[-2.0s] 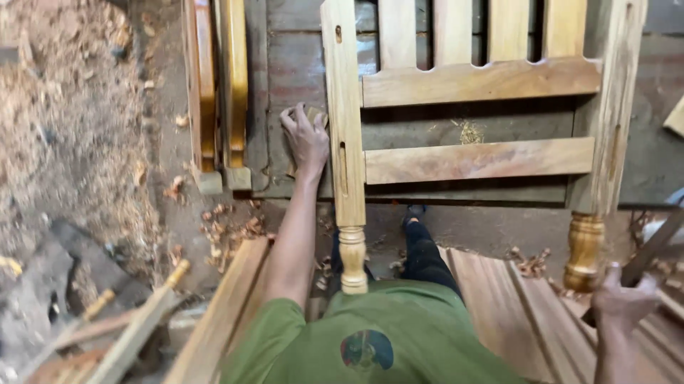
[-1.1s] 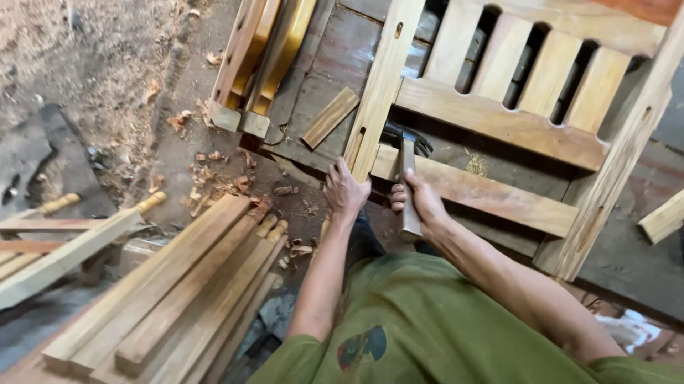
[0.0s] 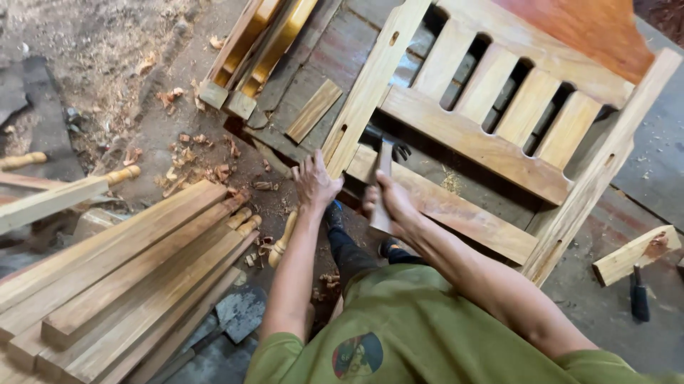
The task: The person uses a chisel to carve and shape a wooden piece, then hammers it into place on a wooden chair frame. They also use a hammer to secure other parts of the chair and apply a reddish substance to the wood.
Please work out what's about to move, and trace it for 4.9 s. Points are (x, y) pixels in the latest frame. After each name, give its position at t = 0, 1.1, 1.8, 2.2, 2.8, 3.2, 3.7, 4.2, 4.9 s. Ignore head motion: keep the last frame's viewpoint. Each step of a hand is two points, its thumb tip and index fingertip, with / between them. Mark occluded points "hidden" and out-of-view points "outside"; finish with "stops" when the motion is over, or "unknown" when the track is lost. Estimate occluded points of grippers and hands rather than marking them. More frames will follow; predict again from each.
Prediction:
claw hammer: (384, 176) (574, 259) hidden hidden hidden hidden hidden hidden hidden
slatted wooden chair back frame: (476, 141) (479, 134) (483, 110) (478, 114) (474, 111) (478, 106) (478, 97) (475, 102) (471, 114)
left hand: (341, 177)/(320, 153) outside outside outside outside outside outside outside outside
right hand: (374, 171)/(374, 182) (582, 258)/(606, 257) outside outside outside outside outside stops

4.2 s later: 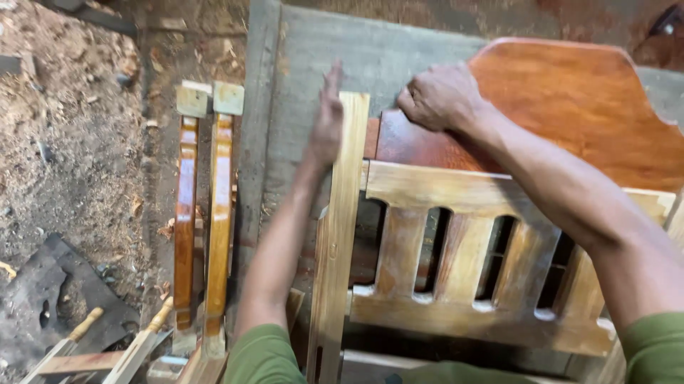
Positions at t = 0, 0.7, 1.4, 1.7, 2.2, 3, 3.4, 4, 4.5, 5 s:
slatted wooden chair back frame: (462, 272) (462, 278) (462, 268) (463, 282) (478, 309) stops
left hand: (335, 95)/(336, 62) (329, 84)/(321, 43) (285, 189)/(290, 172) unknown
right hand: (404, 88)/(429, 103) (403, 91)/(427, 107) (400, 98)/(417, 104) (504, 242)/(507, 229) outside/(630, 368) outside outside outside outside outside

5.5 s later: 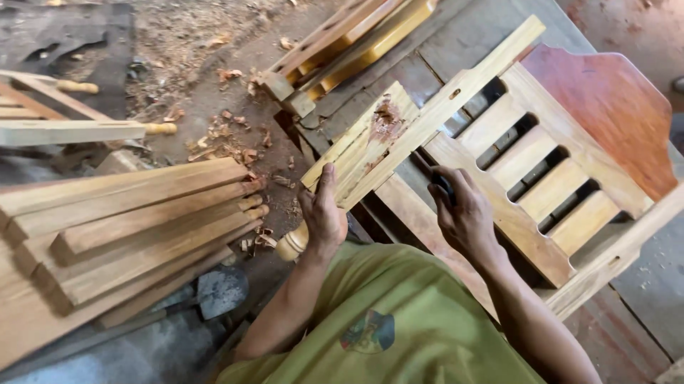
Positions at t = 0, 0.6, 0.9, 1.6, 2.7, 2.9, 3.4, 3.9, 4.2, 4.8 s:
wooden board with reddish paste: (361, 147) (354, 118) (357, 125) (297, 123) (280, 141) stops
small dark-handled chisel: (436, 178) (401, 107) (396, 110) (439, 124) (417, 139) (417, 136) (412, 137) (415, 137) (409, 135) (411, 133)
left hand: (331, 167)/(324, 158) (338, 137)/(339, 123) (338, 142)/(338, 124) (285, 141)/(281, 131) (266, 157)/(261, 150) (261, 159)/(258, 152) (263, 158)/(262, 151) (261, 159)/(258, 152) (267, 157)/(263, 148) (265, 154)/(262, 146)
right hand: (426, 188)/(429, 171) (414, 140)/(415, 127) (411, 142)/(411, 130) (459, 147)/(458, 139) (449, 153)/(447, 152) (452, 148)/(451, 148) (443, 149)/(443, 148) (455, 151)/(452, 147) (442, 150)/(439, 147) (442, 149)/(445, 150)

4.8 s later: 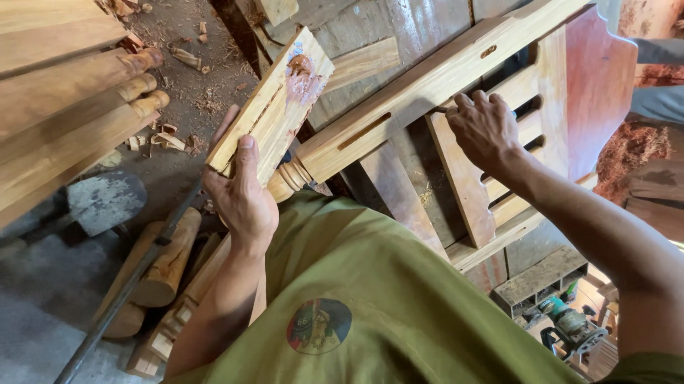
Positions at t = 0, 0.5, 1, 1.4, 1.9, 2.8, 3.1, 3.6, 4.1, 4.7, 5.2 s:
wooden board with reddish paste: (273, 107) (273, 104) (285, 108) (308, 103) (347, 117) (365, 132) (318, 105) (310, 106) (296, 109) (285, 112) (291, 111)
small dark-handled chisel: (449, 110) (471, 101) (462, 103) (462, 111) (423, 122) (421, 145) (490, 126) (467, 107) (467, 107) (472, 99) (464, 104)
left hand: (255, 137)/(240, 110) (255, 137)/(239, 115) (267, 136)/(253, 109) (282, 132)/(273, 105) (319, 142)/(314, 116) (345, 154)/(351, 166) (304, 133)/(298, 119) (288, 150)/(282, 141) (278, 144)/(271, 141) (267, 129)/(269, 130) (274, 133)/(272, 133)
right hand: (466, 128)/(464, 126) (486, 117)/(486, 113) (477, 116)/(470, 108) (480, 132)/(472, 125) (430, 140)/(424, 122) (430, 158)/(421, 141) (485, 137)/(484, 122) (477, 117)/(472, 110) (482, 125)/(475, 116) (489, 114)/(481, 105) (481, 129)/(477, 117)

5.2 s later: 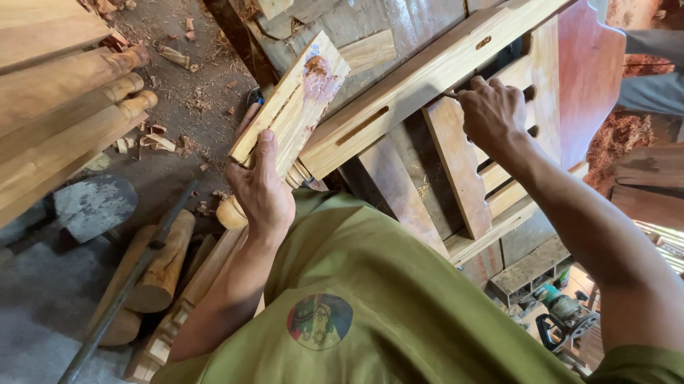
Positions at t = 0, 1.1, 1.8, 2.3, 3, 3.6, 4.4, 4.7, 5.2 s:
wooden board with reddish paste: (291, 105) (301, 109) (295, 116) (430, 179) (476, 224) (476, 204) (604, 156) (613, 119) (531, 22)
small dark-handled chisel: (457, 96) (440, 108) (454, 162) (468, 228) (498, 262) (544, 279) (577, 182) (577, 161) (568, 124)
left hand: (274, 127)/(271, 128) (287, 129)/(276, 116) (276, 142)/(269, 128) (392, 192)/(380, 170) (443, 243)/(441, 228) (433, 237)/(437, 222) (564, 191)/(580, 160) (576, 153)/(594, 122) (502, 78)/(499, 51)
right hand: (475, 120)/(471, 109) (456, 122)/(454, 120) (452, 170)/(447, 160) (460, 233)/(477, 217) (492, 272)/(499, 260) (537, 281)/(544, 272) (578, 199)/(570, 188) (579, 179)/(569, 169) (571, 136)/(563, 119)

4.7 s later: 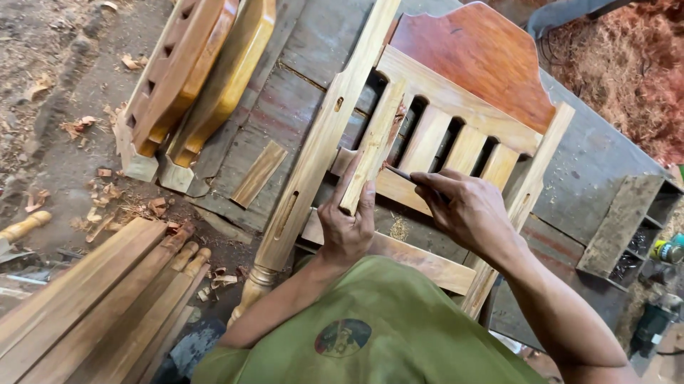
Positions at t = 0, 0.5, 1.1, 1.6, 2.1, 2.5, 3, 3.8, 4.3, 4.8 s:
wooden board with reddish paste: (374, 147) (307, 111) (265, 84) (257, 90) (252, 96) (248, 96) (243, 96) (234, 97) (236, 100) (275, 104)
small dark-handled chisel: (406, 175) (406, 141) (394, 67) (386, 60) (383, 58) (382, 64) (380, 62) (390, 50) (385, 67) (346, 77)
left hand: (367, 185)/(362, 158) (311, 156)/(300, 141) (253, 117)/(247, 102) (246, 117)/(241, 108) (241, 124)/(237, 116) (237, 124)/(232, 115) (231, 125)/(227, 116) (224, 126)/(221, 116) (226, 130)/(223, 120) (263, 140)/(263, 135)
right hand: (416, 189)/(409, 183) (412, 149)/(402, 139) (404, 75)/(399, 70) (399, 62)/(405, 64) (396, 51)/(386, 54) (391, 62)/(401, 65) (394, 58)/(406, 56) (407, 49)/(418, 50) (399, 67)/(405, 66) (361, 86)/(344, 73)

